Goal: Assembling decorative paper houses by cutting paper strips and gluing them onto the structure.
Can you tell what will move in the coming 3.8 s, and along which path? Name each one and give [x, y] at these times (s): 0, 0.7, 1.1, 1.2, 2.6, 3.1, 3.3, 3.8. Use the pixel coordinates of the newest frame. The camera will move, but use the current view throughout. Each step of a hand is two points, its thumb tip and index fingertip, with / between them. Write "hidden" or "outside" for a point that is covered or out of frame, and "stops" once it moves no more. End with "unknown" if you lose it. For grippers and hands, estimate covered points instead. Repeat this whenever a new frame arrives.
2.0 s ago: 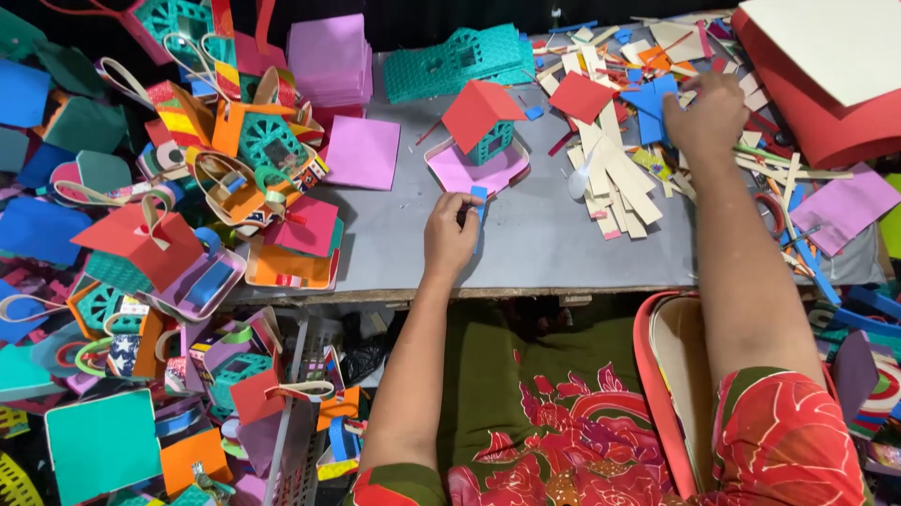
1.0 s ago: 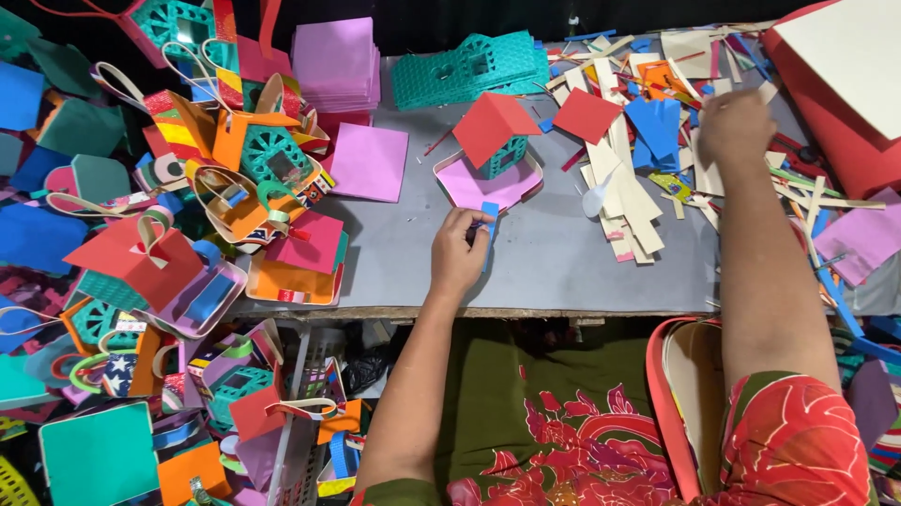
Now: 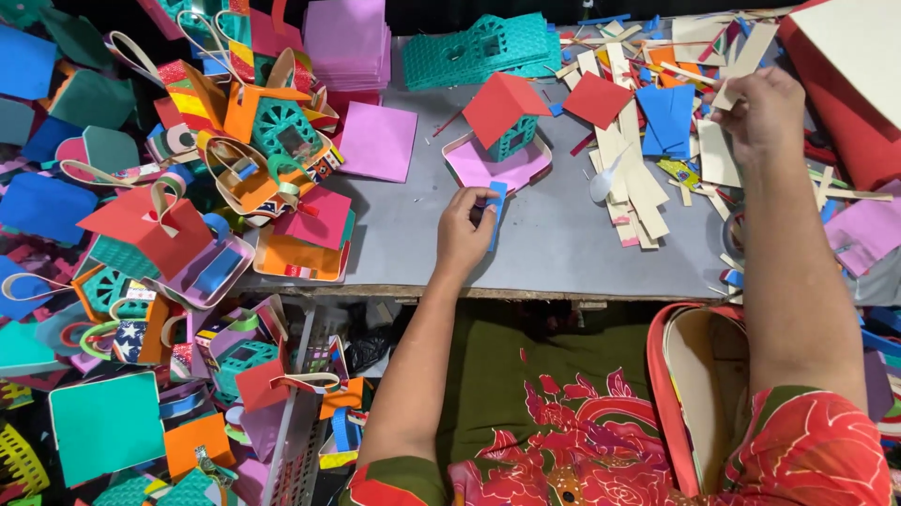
short yellow and red patterned strip: [745, 65] [518, 201] stops
left hand: [491, 211]/[494, 199] [484, 205]/[472, 167] [485, 205]/[475, 168] [484, 204]/[474, 167] [492, 209]/[484, 173] stops
right hand: [736, 91]/[744, 81] [521, 219]/[523, 188] [518, 223]/[519, 191] stops

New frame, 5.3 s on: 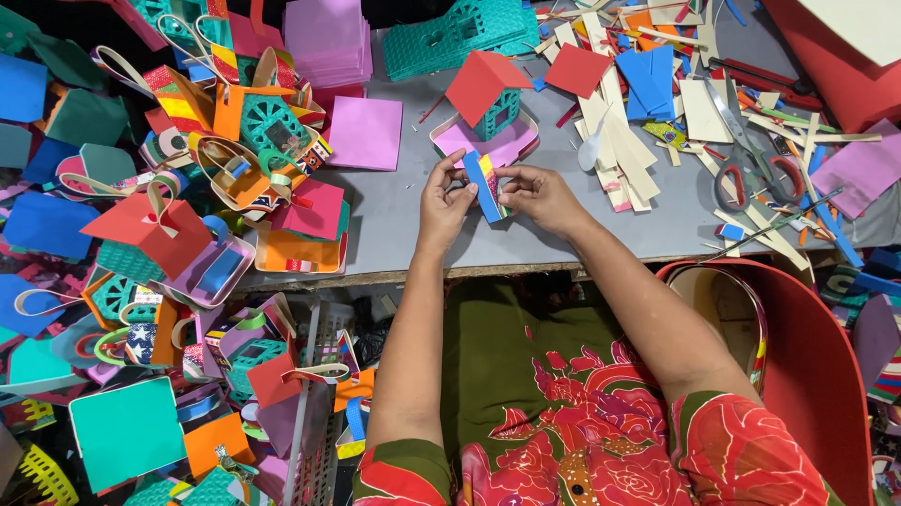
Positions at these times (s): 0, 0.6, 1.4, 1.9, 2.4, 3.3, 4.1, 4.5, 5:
short blue strip: [481, 187] [482, 186] [480, 184] [475, 181] [472, 178] [456, 176] [471, 177] [541, 172] [727, 44]
short yellow and red patterned strip: [494, 186] [495, 185] [496, 185] [539, 180] [559, 168] [697, 71] hidden hidden hidden
left hand: [472, 184]/[459, 149] [473, 182]/[461, 148] [483, 186]/[475, 174] [472, 182]/[472, 160] [469, 181]/[457, 143] [453, 178]/[436, 146] [465, 179]/[451, 148] [522, 173]/[503, 159] [460, 186]/[441, 152]
right hand: [501, 201]/[496, 172] [501, 201]/[496, 171] [504, 205]/[503, 177] [554, 195]/[549, 179] [576, 186]/[553, 182] [708, 98]/[712, 83] [680, 114]/[675, 108] [580, 186]/[588, 175] [747, 73]/[720, 85]

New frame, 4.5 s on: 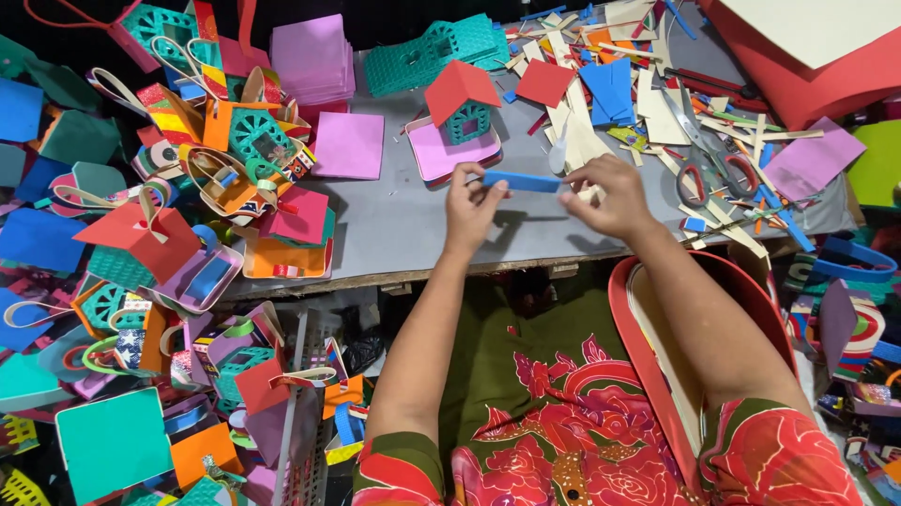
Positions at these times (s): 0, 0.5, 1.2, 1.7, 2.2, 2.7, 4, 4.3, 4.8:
teal house with red roof and pink base: [458, 119] [458, 119] [458, 119] [458, 119] [458, 119] [458, 119] [442, 136] [446, 133] [450, 129]
short blue strip: [521, 181] [685, 58] [640, 92] stops
long multicolored strip with cream back: hidden hidden [589, 136] [571, 103] [469, 182] [483, 136] [425, 143] [417, 142] [422, 130]
left hand: [503, 184]/[485, 171] [445, 199]/[425, 166] [456, 203]/[443, 195] [437, 185]/[394, 165] [421, 196]/[406, 170] [474, 205]/[457, 183] [409, 189]/[402, 167] [409, 194]/[382, 163] [410, 187]/[406, 161]
right hand: [558, 194]/[566, 184] [705, 85]/[682, 97] [611, 170]/[613, 164] [591, 160]/[600, 166] [534, 186]/[539, 193] [505, 195]/[512, 182] [453, 162]/[454, 158] [447, 164]/[449, 165] [448, 158]/[447, 157]

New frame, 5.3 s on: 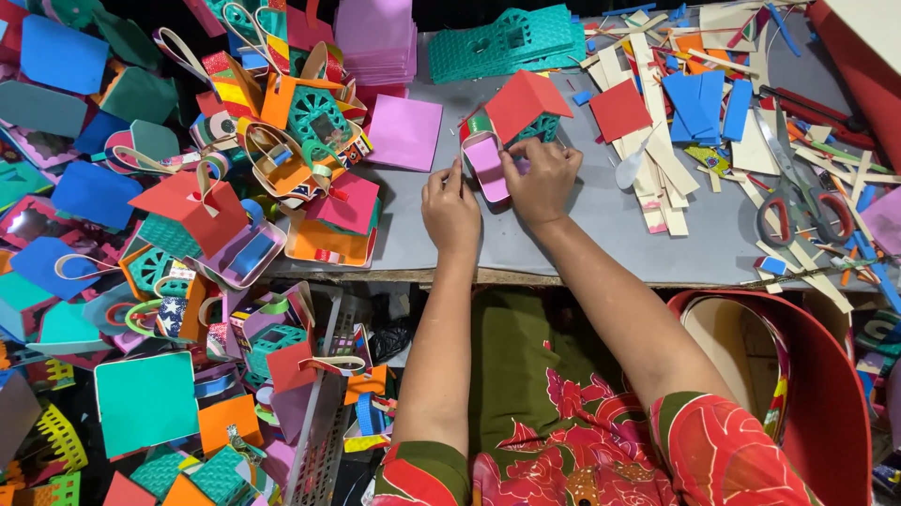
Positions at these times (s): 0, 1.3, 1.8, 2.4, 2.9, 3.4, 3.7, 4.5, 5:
teal house with red roof and pink base: [518, 129] [524, 129] [523, 131] [522, 132] [524, 133] [531, 130] [535, 131] stops
long multicolored strip with cream back: [476, 125] [481, 129] [481, 137] [483, 134] [485, 132] [492, 119] [495, 120] [494, 114] [495, 125]
left hand: [462, 185]/[459, 159] [471, 176]/[458, 146] [464, 168]/[455, 137] [471, 170]/[458, 134] [475, 167]/[462, 134] [477, 165]/[465, 138] [484, 171]/[476, 142] stops
right hand: [504, 153]/[513, 154] [506, 156]/[516, 162] [509, 154]/[518, 160] [506, 157]/[581, 101] [495, 144]/[579, 87] [515, 136]/[575, 91] [507, 136]/[581, 93] [515, 133]/[594, 92] [511, 135]/[584, 93]

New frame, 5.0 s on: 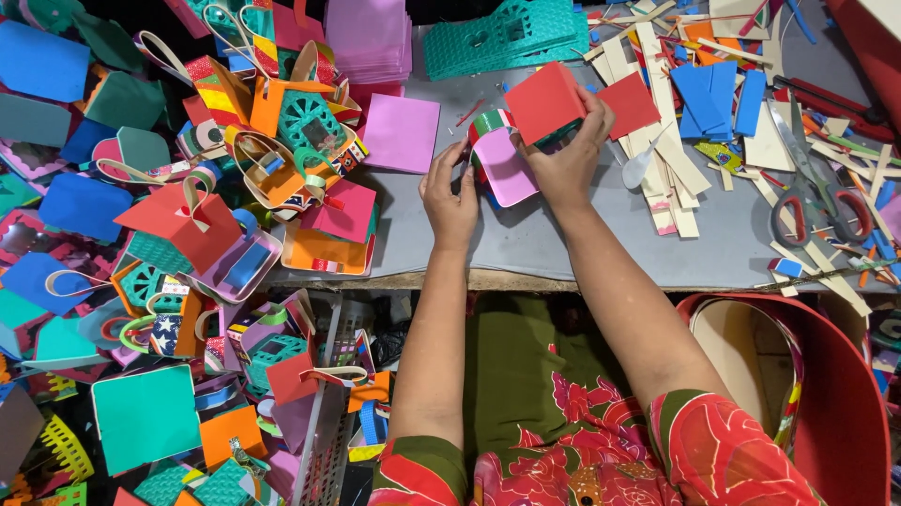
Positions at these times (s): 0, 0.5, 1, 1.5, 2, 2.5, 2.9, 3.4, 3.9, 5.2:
right hand: [504, 133]/[578, 87] [497, 135]/[576, 86] [490, 135]/[570, 90] [507, 134]/[569, 86] [492, 141]/[578, 82] [490, 142]/[575, 84] [489, 146]/[570, 87] [501, 141]/[569, 91] [500, 137]/[575, 91] [512, 124]/[581, 87]

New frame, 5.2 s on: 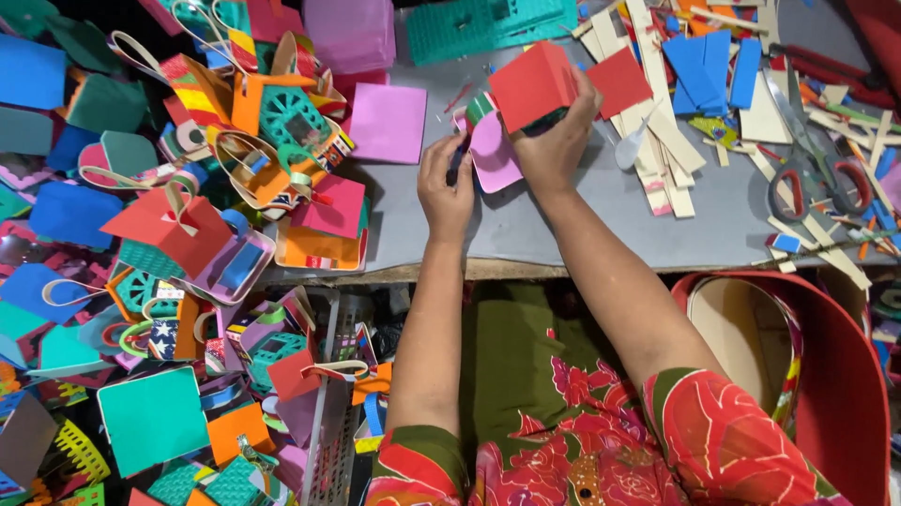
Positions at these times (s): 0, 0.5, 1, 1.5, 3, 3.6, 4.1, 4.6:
long multicolored strip with cream back: [479, 108] [472, 101] [469, 105] [468, 115] [469, 111] [469, 109] [435, 190] [425, 184]
left hand: [469, 158]/[464, 137] [461, 153]/[454, 133] [451, 163]/[450, 128] [458, 153]/[449, 139] [453, 152]/[450, 137] [445, 156]/[448, 141] [396, 171]/[397, 163] [462, 168]/[454, 166]
right hand: [505, 111]/[574, 69] [502, 118]/[572, 72] [501, 122]/[570, 74] [501, 125]/[570, 77] [497, 120]/[566, 82] [496, 120]/[565, 81] [486, 122]/[583, 65] [490, 172]/[497, 146]

